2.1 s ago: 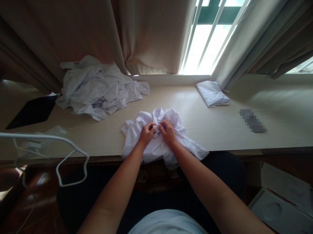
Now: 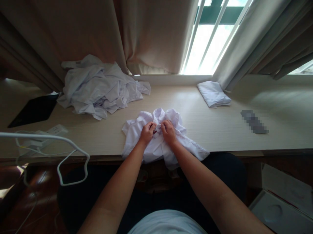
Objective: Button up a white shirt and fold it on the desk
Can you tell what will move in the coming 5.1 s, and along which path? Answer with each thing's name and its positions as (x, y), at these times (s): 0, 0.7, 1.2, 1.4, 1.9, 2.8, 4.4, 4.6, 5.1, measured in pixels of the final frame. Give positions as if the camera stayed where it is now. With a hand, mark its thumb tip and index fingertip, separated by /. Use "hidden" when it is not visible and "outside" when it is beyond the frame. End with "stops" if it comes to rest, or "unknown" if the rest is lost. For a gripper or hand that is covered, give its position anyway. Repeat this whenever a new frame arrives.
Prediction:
white button-up collared shirt: (161, 138) (161, 139) (161, 140) (161, 142) (166, 144) (161, 153) (159, 154) (163, 148) (184, 117)
left hand: (157, 125)/(157, 127) (157, 124)/(158, 128) (159, 129)/(160, 129) (155, 128)/(155, 128) (155, 131)/(155, 132) (151, 143)/(145, 139) (137, 123)/(133, 101) (129, 109)/(114, 60) unknown
right hand: (163, 124)/(162, 127) (165, 124)/(162, 127) (164, 124)/(163, 127) (165, 122)/(163, 121) (164, 129)/(150, 113) (172, 135)/(173, 128) (190, 131)/(193, 135) (224, 77)/(218, 87) unknown

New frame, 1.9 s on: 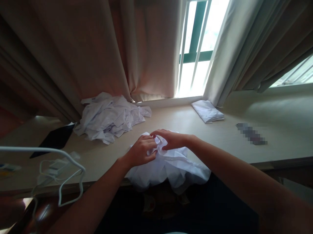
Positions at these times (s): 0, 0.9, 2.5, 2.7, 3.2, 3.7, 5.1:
white button-up collared shirt: (165, 162) (162, 171) (160, 172) (161, 166) (165, 146) (158, 94) (162, 158)
left hand: (156, 152)/(156, 153) (153, 163)/(148, 160) (141, 148)/(138, 131) (136, 139)/(127, 112) (83, 97)/(83, 100) unknown
right hand: (163, 149)/(151, 138) (170, 155)/(171, 148) (184, 150)/(189, 153) (195, 112)/(195, 117) (249, 39)/(255, 36) outside (168, 144)/(170, 142)

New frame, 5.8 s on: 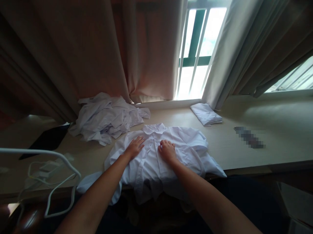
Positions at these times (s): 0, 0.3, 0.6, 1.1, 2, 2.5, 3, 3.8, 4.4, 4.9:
left hand: (144, 145)/(146, 140) (116, 161)/(112, 165) (98, 184)/(92, 190) (109, 172)/(110, 178) (151, 147)/(148, 145) (146, 144)/(147, 144) stops
right hand: (161, 146)/(162, 145) (160, 147)/(161, 146) (159, 147)/(160, 146) (159, 147)/(160, 146) (154, 151)/(158, 149) (156, 142)/(155, 143) (151, 142)/(150, 142) (150, 145)/(149, 144) stops

